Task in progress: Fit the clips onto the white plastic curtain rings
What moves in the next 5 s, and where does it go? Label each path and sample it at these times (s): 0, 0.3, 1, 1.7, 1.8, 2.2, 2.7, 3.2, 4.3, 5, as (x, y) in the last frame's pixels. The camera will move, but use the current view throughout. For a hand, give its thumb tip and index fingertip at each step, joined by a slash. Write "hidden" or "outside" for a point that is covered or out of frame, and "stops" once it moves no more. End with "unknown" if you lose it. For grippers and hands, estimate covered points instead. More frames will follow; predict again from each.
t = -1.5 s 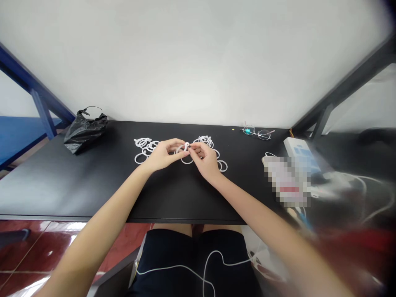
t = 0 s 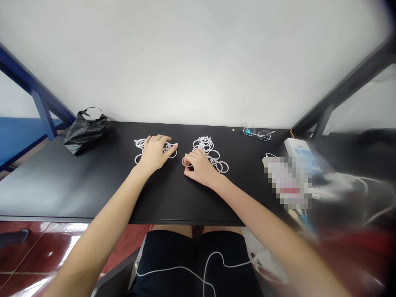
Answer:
white plastic curtain ring: (187, 161) (184, 161) (185, 161) (187, 148) (186, 152) (192, 151) (197, 153) stops
left hand: (176, 146)/(173, 141) (179, 146)/(179, 142) (180, 149)/(182, 146) (186, 153)/(189, 141) (185, 153)/(190, 148) (185, 153)/(191, 147) (191, 160)/(193, 155) (191, 159)/(188, 162) (188, 151)/(185, 162) (189, 151)/(185, 163)
right hand: (189, 167)/(187, 169) (188, 168)/(188, 169) (183, 165)/(186, 169) (190, 154)/(188, 158) (191, 153)/(188, 157) (197, 146)/(196, 154) (200, 141)/(199, 151) (196, 144)/(198, 154) (190, 147)/(189, 152) (190, 149)/(191, 153)

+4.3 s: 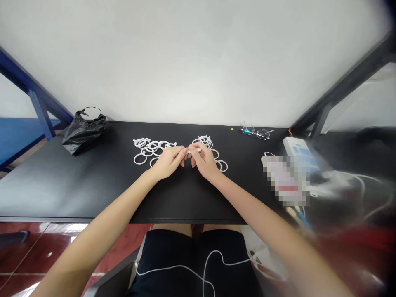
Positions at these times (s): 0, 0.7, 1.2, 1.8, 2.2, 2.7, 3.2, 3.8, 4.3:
white plastic curtain ring: (194, 151) (195, 151) (195, 151) (183, 140) (170, 144) (172, 145) hidden hidden hidden
white plastic curtain ring: hidden hidden hidden hidden hidden (190, 162) (190, 154) (187, 151) (184, 149)
left hand: (187, 150)/(184, 162) (188, 150)/(184, 162) (188, 149)/(183, 162) (178, 141)/(176, 150) (167, 142)/(163, 151) (167, 144)/(163, 148) (189, 152)/(189, 154) (189, 148)/(188, 149) (185, 143)/(187, 145)
right hand: (189, 146)/(188, 151) (189, 148)/(190, 152) (189, 147)/(190, 154) (188, 149)/(192, 143) (186, 158)/(187, 155) (189, 158)/(186, 159) (192, 150)/(187, 154) (191, 148)/(188, 145) (189, 151)/(184, 151)

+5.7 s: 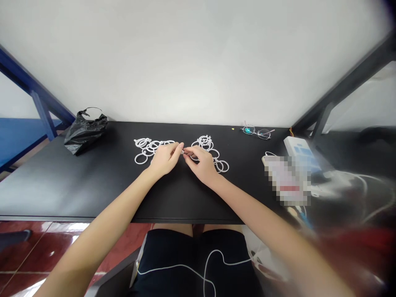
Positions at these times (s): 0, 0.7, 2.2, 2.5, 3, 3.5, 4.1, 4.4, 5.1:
white plastic curtain ring: (181, 151) (172, 148) hidden hidden hidden hidden hidden hidden hidden
left hand: (183, 145)/(177, 157) (177, 146)/(171, 149) (175, 147)/(176, 149) (180, 150)/(181, 152) (188, 150)/(188, 153) (188, 148)/(186, 152) (191, 153)/(189, 154) (191, 158)/(193, 144) (191, 162)/(195, 153)
right hand: (186, 155)/(182, 153) (188, 159)/(188, 154) (187, 162)/(181, 162) (187, 162)/(183, 163) (189, 156)/(182, 159) (176, 169)/(177, 174) (189, 149)/(189, 146) (191, 149)/(189, 149) (189, 151)/(186, 152)

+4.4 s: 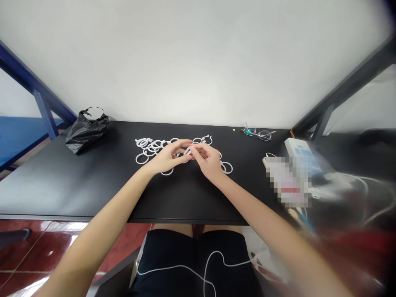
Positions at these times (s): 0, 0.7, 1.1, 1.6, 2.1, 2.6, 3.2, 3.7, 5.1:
white plastic curtain ring: (187, 152) (187, 154) (163, 141) hidden hidden hidden hidden hidden hidden
white plastic curtain ring: hidden hidden (184, 158) (185, 161) (187, 160) (187, 152) (187, 148) (187, 150) (184, 150)
left hand: (192, 158)/(194, 145) (192, 162)/(196, 154) (170, 142)/(166, 135) (171, 145)/(165, 140) (171, 147)/(165, 141) (180, 146)/(180, 142) (188, 150)/(192, 144) (190, 155)/(192, 149) (189, 152)/(189, 148)
right hand: (192, 149)/(189, 150) (190, 151)/(187, 153) (182, 164)/(179, 161) (183, 167)/(184, 167) (184, 164)/(185, 167) (187, 157)/(182, 158) (187, 158)/(184, 161) (188, 154)/(187, 149) (193, 150)/(188, 148)

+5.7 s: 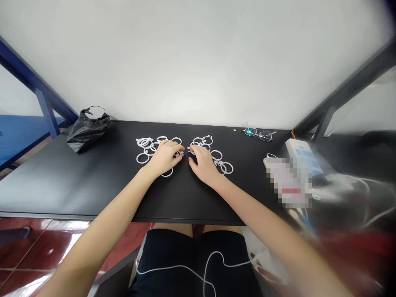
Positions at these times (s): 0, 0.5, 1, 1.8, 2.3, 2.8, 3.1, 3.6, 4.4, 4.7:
white plastic curtain ring: (194, 150) (194, 152) (195, 149) (187, 152) (182, 158) (180, 157) (179, 158) (179, 159) (178, 154) (174, 153)
left hand: (182, 154)/(184, 152) (183, 154)/(185, 153) (184, 155)/(186, 151) (189, 157)/(194, 142) (188, 159)/(185, 160) (185, 157)/(182, 159) (184, 158)/(175, 161) (186, 158)/(176, 163) (183, 153)/(179, 155) (181, 149)/(175, 151)
right hand: (191, 157)/(187, 147) (196, 157)/(187, 147) (196, 150)/(191, 145) (189, 155)/(184, 151) (184, 161)/(180, 158) (186, 160)/(177, 158) (185, 160)/(178, 159) (184, 159)/(178, 160) (187, 154)/(183, 154) (190, 158)/(189, 155)

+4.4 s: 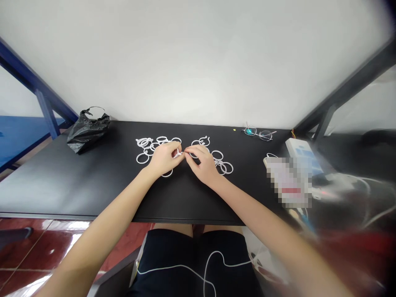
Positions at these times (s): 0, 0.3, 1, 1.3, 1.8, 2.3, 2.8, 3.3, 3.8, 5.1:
left hand: (182, 153)/(179, 155) (181, 149)/(175, 151) (181, 151)/(175, 150) (180, 149)/(176, 150) (180, 149)/(176, 150) (191, 158)/(200, 143) (194, 162)/(194, 152) (193, 160)/(193, 152) (195, 160)/(192, 153) (193, 157)/(192, 149)
right hand: (187, 154)/(183, 154) (190, 158)/(189, 155) (196, 156)/(188, 155) (198, 155)/(189, 154) (199, 151)/(189, 152) (195, 152)/(189, 153) (194, 153)/(189, 155) (191, 150)/(190, 149) stops

